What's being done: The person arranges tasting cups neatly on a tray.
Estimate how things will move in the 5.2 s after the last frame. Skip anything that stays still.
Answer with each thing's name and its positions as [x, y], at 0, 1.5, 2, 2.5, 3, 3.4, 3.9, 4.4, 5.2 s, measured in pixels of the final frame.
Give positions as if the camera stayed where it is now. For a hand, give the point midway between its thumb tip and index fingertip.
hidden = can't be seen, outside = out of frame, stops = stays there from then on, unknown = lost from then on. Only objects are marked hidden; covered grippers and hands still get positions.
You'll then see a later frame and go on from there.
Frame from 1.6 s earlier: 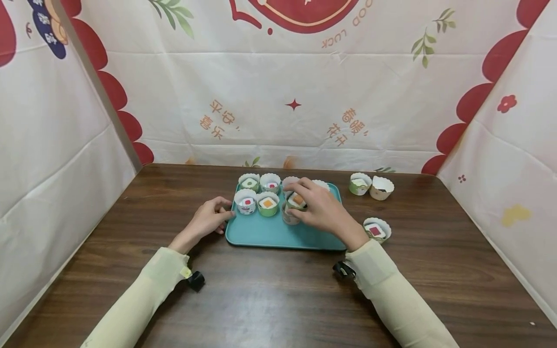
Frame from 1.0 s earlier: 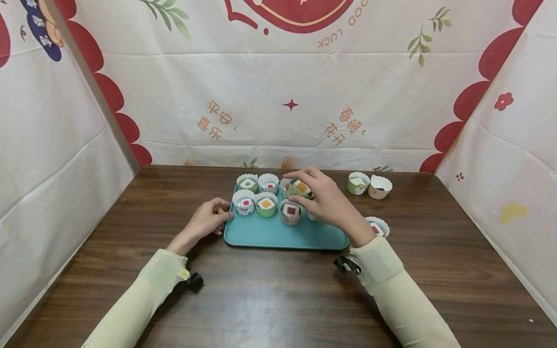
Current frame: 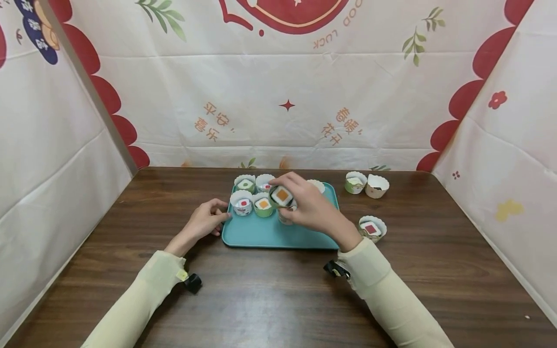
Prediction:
green paper cup with orange-centered sushi: [282, 196] [247, 224] stops
right hand: [284, 195] [250, 221] [249, 223] [248, 221] [268, 219] [266, 221] [279, 205] [308, 194] [365, 206]

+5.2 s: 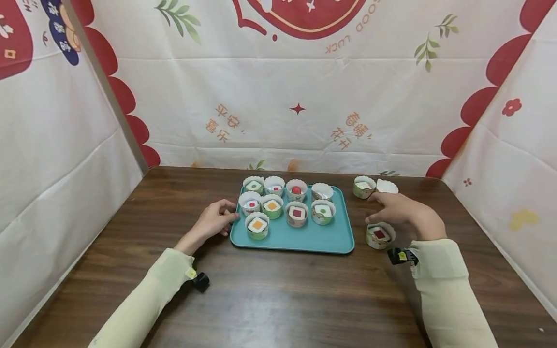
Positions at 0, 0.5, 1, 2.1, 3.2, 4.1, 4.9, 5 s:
green paper cup with dark-red-centered sushi: [379, 236] [379, 236] [379, 236] [364, 223] [359, 215] [349, 198] [331, 205] [331, 206]
right hand: [374, 211] [372, 219] [373, 227] [364, 220] [359, 211] [350, 198] [334, 205] [333, 205]

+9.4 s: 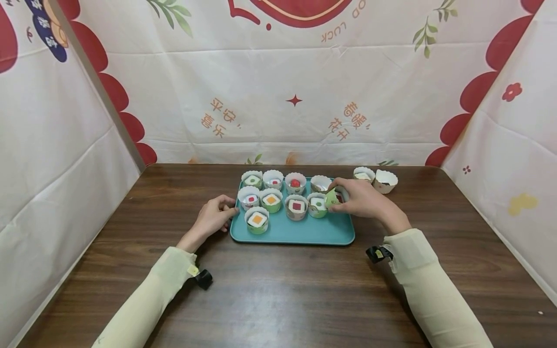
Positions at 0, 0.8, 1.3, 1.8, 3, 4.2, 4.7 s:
green paper cup with dark-red-centered sushi: [335, 198] [335, 192] [329, 191] [316, 197] [297, 220] [294, 225] [293, 225]
right hand: [337, 200] [340, 193] [333, 193] [321, 199] [298, 223] stops

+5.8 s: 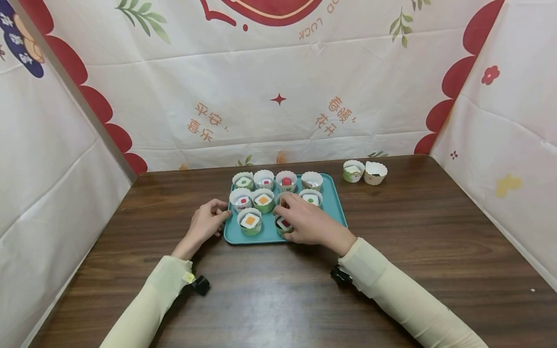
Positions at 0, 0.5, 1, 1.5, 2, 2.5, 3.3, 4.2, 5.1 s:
right hand: [287, 225] [286, 224] [284, 218] [306, 190] [338, 165] [353, 157] [326, 188] [347, 155] [356, 147]

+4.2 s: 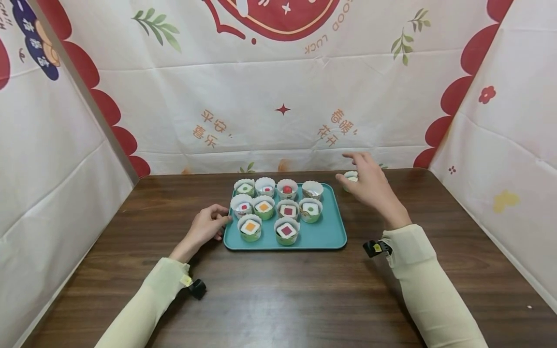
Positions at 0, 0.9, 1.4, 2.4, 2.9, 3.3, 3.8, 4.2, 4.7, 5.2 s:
right hand: [349, 165] [357, 158] [351, 162] [360, 174] [365, 180] [376, 184] [378, 186] [377, 187] [375, 188] [372, 187]

